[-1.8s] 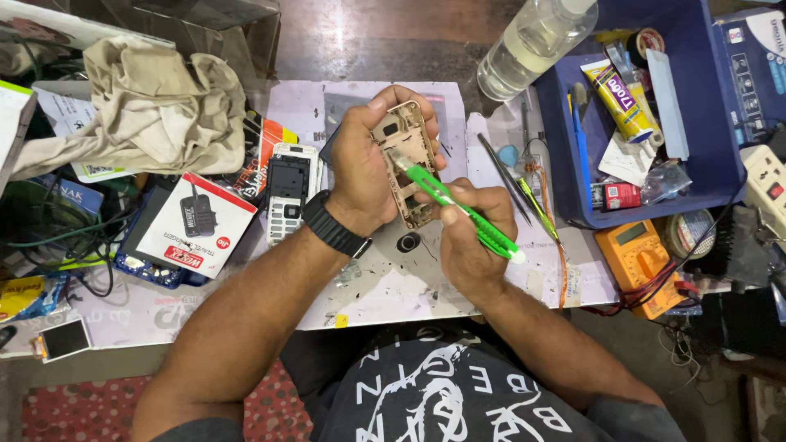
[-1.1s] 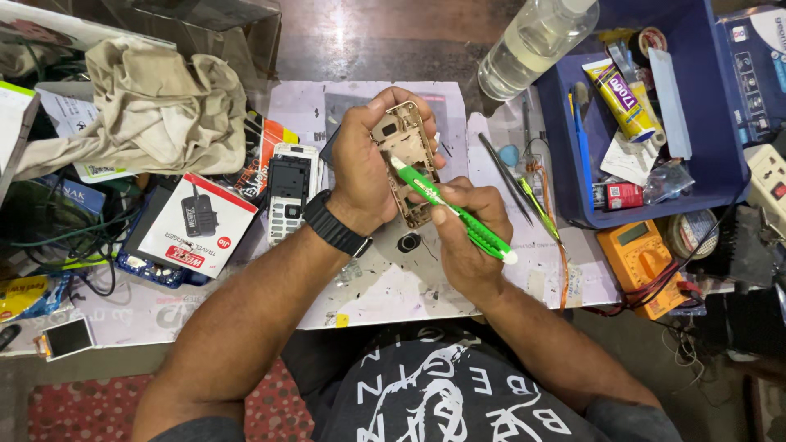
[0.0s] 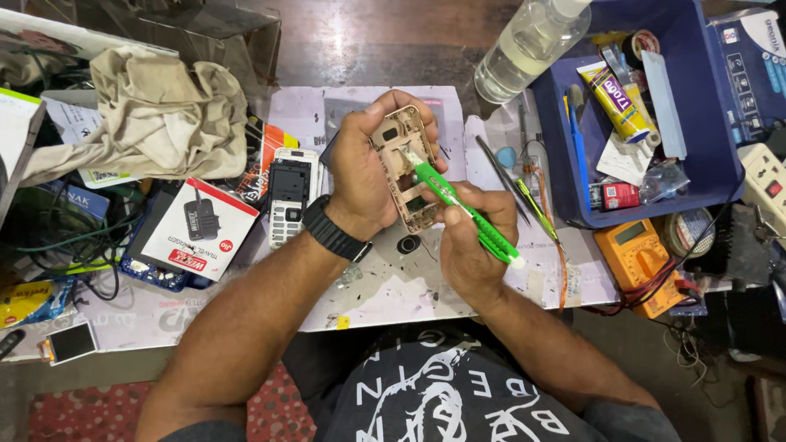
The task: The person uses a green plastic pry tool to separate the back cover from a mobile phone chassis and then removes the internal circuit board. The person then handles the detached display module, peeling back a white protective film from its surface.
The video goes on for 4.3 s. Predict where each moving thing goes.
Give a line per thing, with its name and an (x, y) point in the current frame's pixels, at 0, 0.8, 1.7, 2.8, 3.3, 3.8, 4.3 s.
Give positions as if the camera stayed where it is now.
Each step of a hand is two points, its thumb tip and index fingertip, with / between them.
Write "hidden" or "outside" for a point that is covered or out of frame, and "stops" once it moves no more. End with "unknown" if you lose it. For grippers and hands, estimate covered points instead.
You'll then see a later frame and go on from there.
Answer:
gold phone chassis frame: (409, 169) (406, 168) (398, 155) (404, 160) stops
green utility knife: (463, 210) (473, 207) (515, 186) (478, 192) (476, 205) (433, 231) (426, 228)
left hand: (374, 106)/(416, 115) (368, 103)/(411, 108) (413, 98)/(403, 76) (354, 69)/(417, 92) (359, 76)/(418, 92) stops
right hand: (451, 213)/(463, 196) (468, 216)/(480, 196) (509, 189)/(517, 169) (465, 191)/(479, 174) (461, 204)/(479, 186) (418, 216)/(424, 215) (415, 213)/(416, 211)

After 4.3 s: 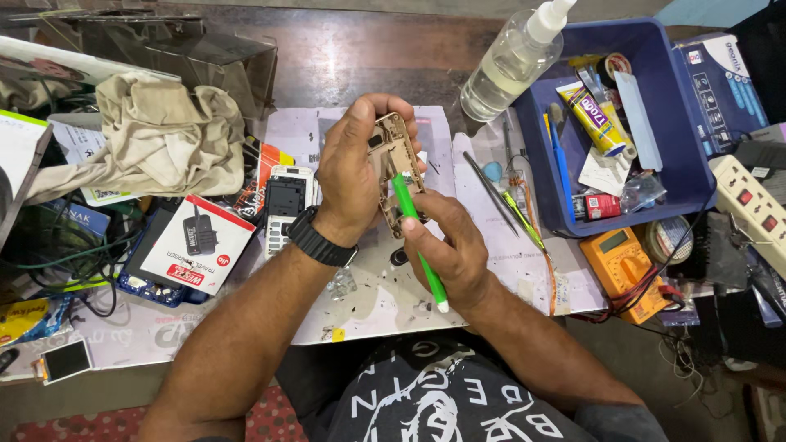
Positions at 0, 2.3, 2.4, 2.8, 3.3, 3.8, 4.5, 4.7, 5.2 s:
gold phone chassis frame: (395, 173) (386, 174) (386, 171) (385, 169) (394, 175) (392, 155) (405, 177) (410, 181) (391, 163)
green utility knife: (418, 237) hidden hidden (488, 226) (484, 228) stops
left hand: (355, 103)/(403, 115) (348, 86)/(406, 109) (353, 93)/(406, 108) (361, 95)/(406, 105) (359, 106)/(411, 106) (370, 115)/(407, 115) (378, 127)/(401, 122) (383, 131)/(404, 126) (354, 112)/(384, 122)

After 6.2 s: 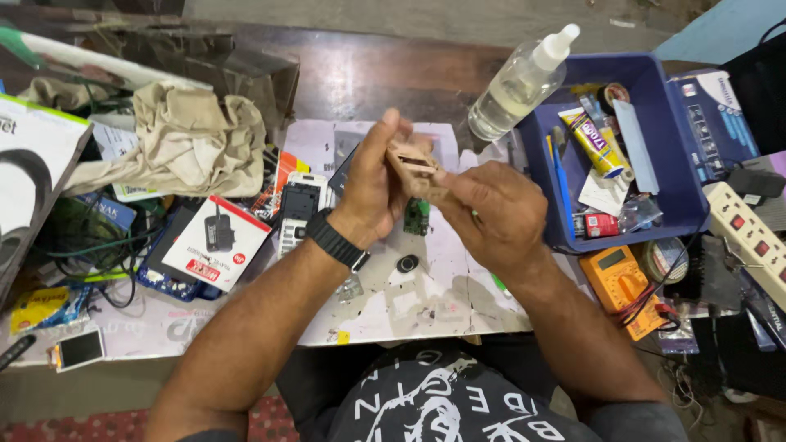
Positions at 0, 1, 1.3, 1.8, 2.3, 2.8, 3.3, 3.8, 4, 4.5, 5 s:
gold phone chassis frame: (415, 166) (393, 176) (383, 172) (412, 153) (377, 167) (376, 138) (374, 148) (373, 137) (375, 140) (373, 156) (374, 158)
left hand: (385, 111)/(412, 125) (386, 133)/(410, 155) (364, 127)/(397, 148) (381, 108)/(432, 133) (358, 125)/(391, 138) (337, 94)/(402, 105) (339, 99)/(404, 125) (329, 95)/(393, 104) (334, 96)/(402, 123) (337, 109)/(400, 130) (344, 110)/(392, 136)
right hand: (434, 196)/(440, 176) (477, 239)/(476, 230) (426, 290)/(423, 258) (441, 256)/(432, 243) (437, 289)/(437, 272) (420, 292)/(420, 278) stops

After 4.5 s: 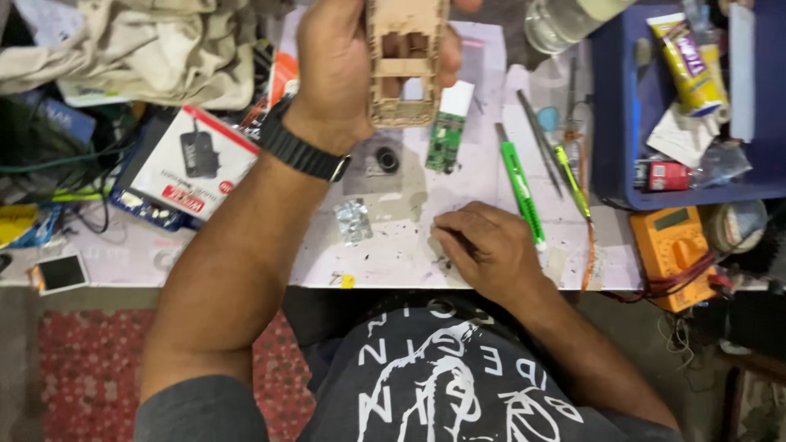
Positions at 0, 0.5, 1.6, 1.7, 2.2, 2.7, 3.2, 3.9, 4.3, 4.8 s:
gold phone chassis frame: (405, 52) (408, 54) (409, 61) (410, 59) (416, 49) (420, 38) (419, 39) (417, 37) (419, 43) (491, 128)
left hand: outside/(452, 11) outside/(439, 20) outside/(442, 31) outside/(438, 32) outside/(466, 21) outside/(465, 9) outside/(457, 4) outside/(457, 2) outside/(464, 14) (474, 43)/(517, 36)
right hand: (436, 235)/(440, 222) (438, 233)/(440, 220) (438, 234)/(440, 221) (438, 234)/(442, 221) (440, 234)/(445, 220) (438, 233)/(445, 220) (436, 234)/(442, 220) (504, 205)/(516, 189) (495, 193)/(503, 181) (492, 167)/(485, 156)

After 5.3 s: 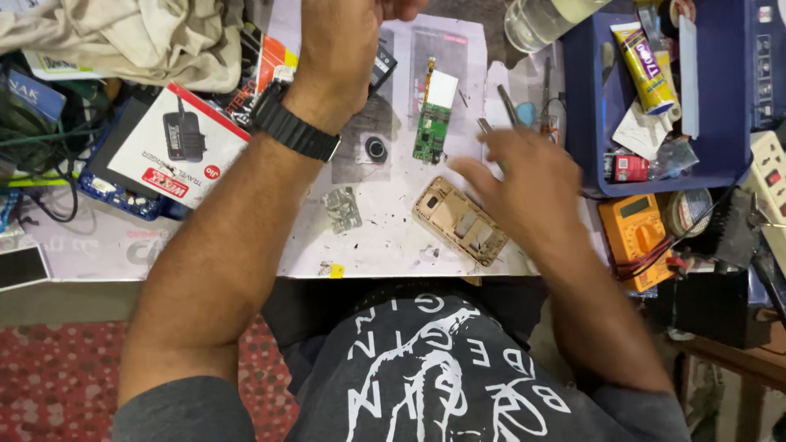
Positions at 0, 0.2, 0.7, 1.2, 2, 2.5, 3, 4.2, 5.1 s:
green circuit board with white display: (435, 118) (435, 118) (428, 106) (434, 123) (482, 87) (480, 85) (483, 90) (475, 94) (476, 94)
left hand: outside outside outside outside/(409, 3) (455, 117)/(467, 89) (450, 135)/(466, 88) stops
right hand: (452, 167)/(484, 140) (414, 122)/(466, 118) (420, 128)/(446, 96) (428, 113)/(433, 109) (502, 83)/(481, 79) (488, 97)/(480, 106) (487, 94)/(478, 103) (491, 93)/(477, 97) (481, 115)/(474, 102)

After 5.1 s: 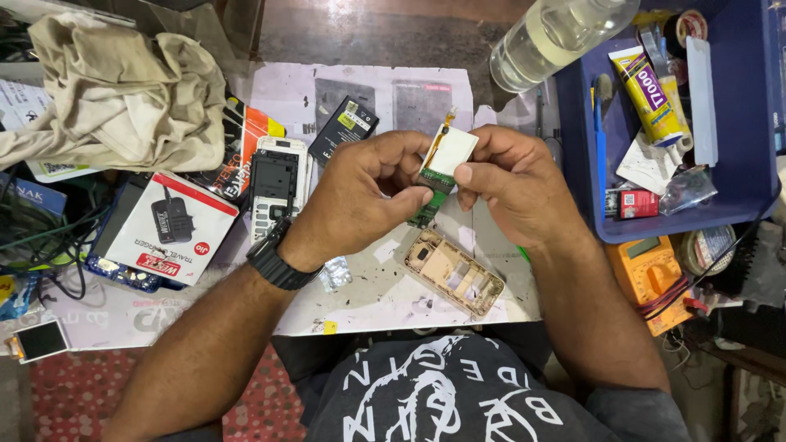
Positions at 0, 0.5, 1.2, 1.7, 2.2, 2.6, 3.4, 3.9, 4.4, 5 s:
green circuit board with white display: (440, 176) (444, 179) (454, 179) (440, 184) (440, 186) (436, 184) (381, 124) (352, 116) (378, 106) (398, 128)
small round black speaker: (359, 210) (359, 210) (359, 210) (359, 210) (359, 210) (359, 210) (359, 210) (366, 210) (470, 163) (494, 148)
left hand: (428, 196)/(441, 148) (424, 192)/(433, 167) (426, 194)/(436, 165) (423, 198)/(431, 149) (422, 201)/(431, 151) (418, 196)/(430, 148) (365, 132)/(356, 120) (344, 93)/(310, 127) (366, 107)/(368, 74) (387, 131)/(383, 79)
right hand: (464, 172)/(457, 158) (464, 188)/(456, 163) (460, 192)/(457, 174) (455, 175)/(447, 167) (452, 180)/(446, 172) (465, 164)/(449, 165) (436, 156)/(437, 155) (365, 224)/(359, 198) (453, 175)/(472, 160) (476, 152)/(498, 140)

